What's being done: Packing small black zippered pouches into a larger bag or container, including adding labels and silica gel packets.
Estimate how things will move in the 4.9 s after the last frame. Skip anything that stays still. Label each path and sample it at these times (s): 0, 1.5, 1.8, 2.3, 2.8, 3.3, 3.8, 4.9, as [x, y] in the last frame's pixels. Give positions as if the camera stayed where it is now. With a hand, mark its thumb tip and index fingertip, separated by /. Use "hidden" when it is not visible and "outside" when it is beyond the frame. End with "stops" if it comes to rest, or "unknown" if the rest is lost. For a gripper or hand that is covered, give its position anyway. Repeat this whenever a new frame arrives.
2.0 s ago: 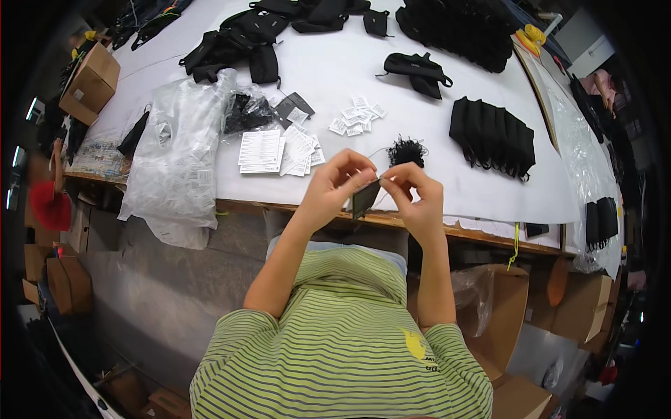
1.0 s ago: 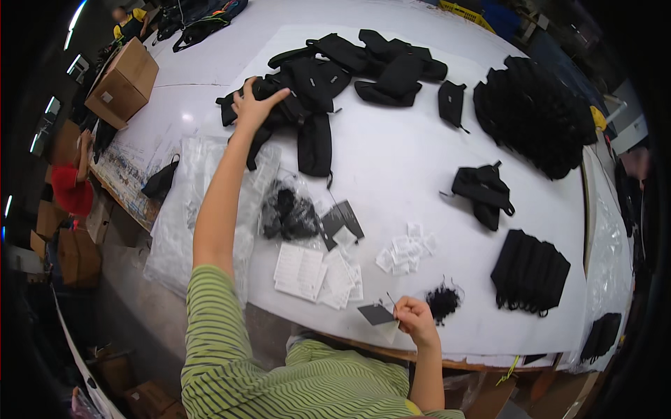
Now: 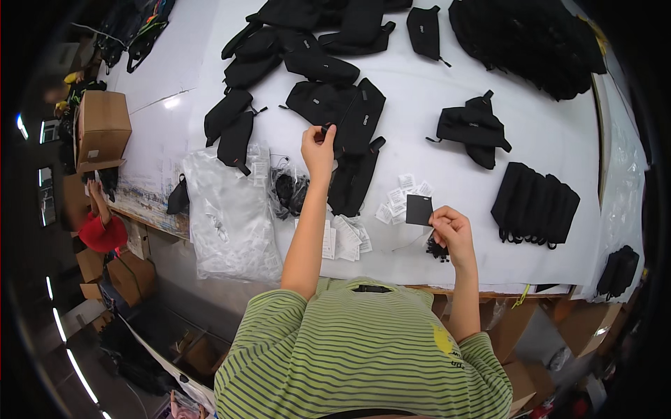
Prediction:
black zippered pouch: [318, 104] [490, 286] [484, 298] [484, 290] [472, 311] [478, 296] [472, 347] [466, 304]
dark hang tag with string: [418, 209] [483, 307] [483, 307] [480, 305] [480, 321] [499, 335] [480, 357] hidden
left hand: [334, 126]/[323, 130] [488, 295]/[483, 292] [495, 295]/[488, 293] [484, 294]/[481, 283] [442, 287]/[433, 281] [446, 273]/[450, 263] [458, 324]/[467, 309] [453, 309]/[451, 303]
right hand: [432, 221]/[432, 223] [503, 286]/[507, 276] [506, 292]/[510, 279] [494, 301]/[498, 291] [498, 319]/[498, 308] [523, 321]/[527, 314] [523, 337]/[528, 329] [493, 273]/[478, 270]

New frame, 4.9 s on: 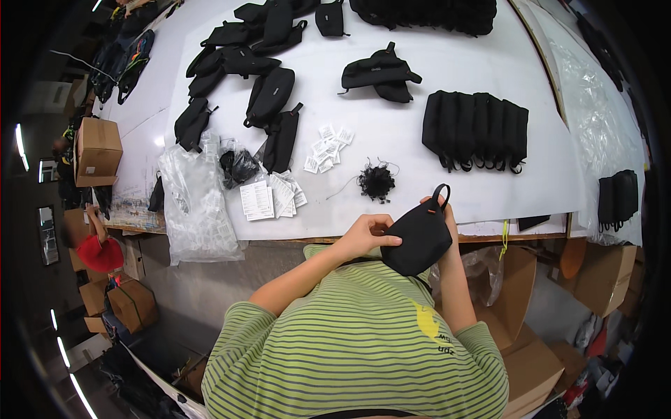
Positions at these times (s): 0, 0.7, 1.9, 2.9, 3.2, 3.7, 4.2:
black zippered pouch: [417, 239] [365, 201] [345, 236] [337, 237] [335, 228] [317, 227] [283, 220]
dark hang tag with string: hidden [464, 214] [394, 280] [459, 232] [447, 167] [366, 161] [285, 204]
left hand: [399, 244]/[395, 238] [347, 211]/[346, 200] [341, 260]/[347, 250] [325, 245]/[321, 233] [323, 242]/[320, 234] [300, 248]/[303, 238] [274, 232]/[275, 221]
right hand: [440, 199]/[422, 201] [465, 188]/[456, 208] [378, 257]/[377, 253] [456, 221]/[438, 211] [452, 172]/[446, 179] [375, 160]/[367, 181] [289, 220]/[308, 222]

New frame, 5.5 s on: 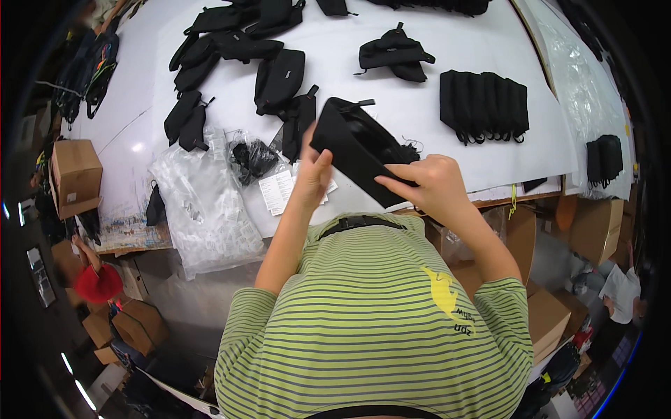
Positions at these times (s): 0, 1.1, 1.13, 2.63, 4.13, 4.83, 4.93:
black zippered pouch: [362, 150] [368, 186] [369, 186] [272, 189] [471, 177] [538, 111] [527, 112]
left hand: [327, 152]/[328, 122] [366, 156]/[371, 147] [365, 155]/[372, 146] [250, 109]/[272, 119] [436, 160]/[433, 150] [386, 185]/[373, 174] [389, 179]/[379, 170]
right hand: [384, 180]/[393, 174] [410, 129]/[414, 122] [409, 131]/[412, 124] [299, 230]/[299, 227] [488, 173]/[486, 157] [534, 127]/[545, 120] [522, 129]/[531, 117]

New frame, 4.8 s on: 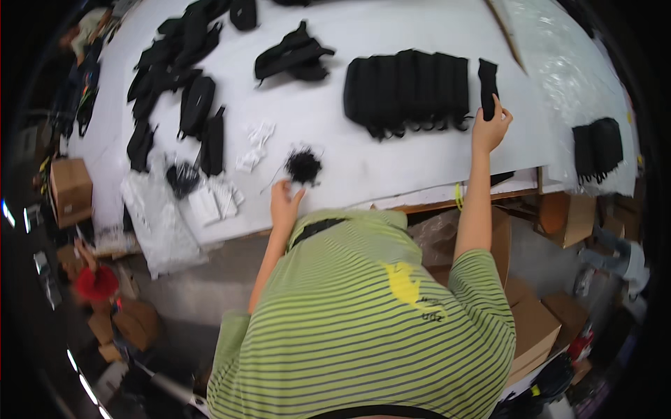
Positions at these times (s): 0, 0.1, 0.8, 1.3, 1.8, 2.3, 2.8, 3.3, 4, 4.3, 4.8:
black zippered pouch: [488, 87] [477, 91] [478, 97] stops
dark hang tag: hidden hidden hidden hidden [201, 194] [280, 198] [298, 200] [311, 204] [315, 195] [316, 199] [317, 216]
thin black tag string: hidden hidden hidden [279, 178] [277, 152] [328, 179] [310, 190] [315, 185] [318, 172] [317, 175] [314, 187]
left hand: [302, 192]/[289, 182] [305, 186]/[294, 178] [267, 182]/[269, 181] [239, 172]/[239, 172] [207, 199]/[204, 198] [282, 202]/[272, 195] [288, 195]/[286, 184] [310, 199]/[308, 183] [313, 187]/[313, 171] [314, 189]/[313, 173] [309, 195]/[312, 186]
right hand: [484, 108]/[499, 97] [472, 113]/[484, 97] [316, 178]/[309, 169] [282, 184]/[287, 181] [282, 157]/[285, 154] [329, 180]/[331, 180] [315, 192]/[323, 195] [319, 189]/[327, 188] [322, 174]/[321, 177] [321, 178]/[322, 180] [319, 188]/[320, 189]

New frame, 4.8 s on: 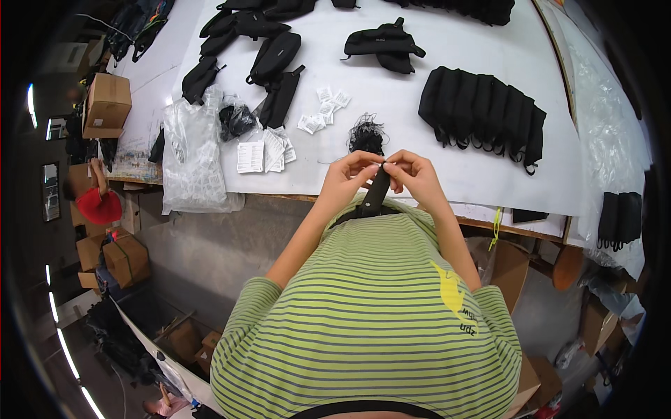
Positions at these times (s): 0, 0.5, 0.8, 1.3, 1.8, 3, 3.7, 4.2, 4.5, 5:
black zippered pouch: [275, 58] [275, 58] [276, 56] [332, 114] [344, 143] [357, 158] [356, 156] [356, 147] [374, 170] [373, 178]
dark hang tag: [376, 191] [376, 176] [381, 166] [365, 160] [367, 175] [389, 177] [393, 182] [410, 197] stops
thin black tag string: [383, 162] [386, 157] [392, 148] [363, 145] [354, 157] [381, 160] [381, 167] hidden hidden hidden
left hand: [376, 168]/[381, 161] [276, 90]/[262, 85] [263, 85]/[253, 85] [342, 140]/[341, 135] [340, 149]/[339, 148] [377, 167]/[373, 168] [380, 176]/[376, 173] [395, 206]/[394, 197] [364, 175]/[366, 163] [356, 184]/[349, 175]
right hand: [387, 165]/[386, 167] [390, 159]/[388, 161] [391, 159]/[390, 158] [366, 152]/[367, 152] [375, 158]/[374, 151] [385, 158]/[386, 166] [388, 155]/[391, 161] [375, 172]/[375, 150] [392, 163]/[391, 156] [409, 188]/[401, 152]

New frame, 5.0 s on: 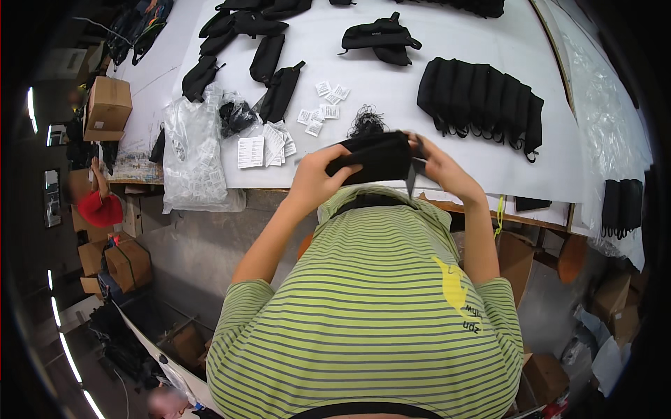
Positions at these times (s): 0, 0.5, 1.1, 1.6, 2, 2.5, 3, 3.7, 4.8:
black zippered pouch: [372, 158] [361, 183] [373, 194] [374, 196] [372, 191] [378, 190] [382, 193] [381, 194] [394, 179]
dark hang tag: [412, 178] [449, 156] [371, 166] [421, 154] [459, 147] [466, 105] [459, 112] [455, 117] hidden
thin black tag string: hidden [408, 149] [418, 145] [426, 142] [432, 139] [434, 140] hidden hidden hidden
left hand: [356, 171]/[349, 162] [348, 191]/[356, 176] [362, 205]/[365, 193] [364, 206]/[365, 194] [361, 202]/[364, 191] [367, 203]/[369, 188] [372, 206]/[368, 191] [372, 206]/[369, 192] [380, 153]/[381, 145]
right hand: [410, 171]/[400, 138] [450, 163]/[450, 151] [393, 142]/[358, 166] [413, 197]/[385, 170] [458, 145]/[442, 138] [474, 111]/[464, 115] [470, 105]/[459, 124] [465, 111]/[451, 121] [409, 190]/[419, 180]

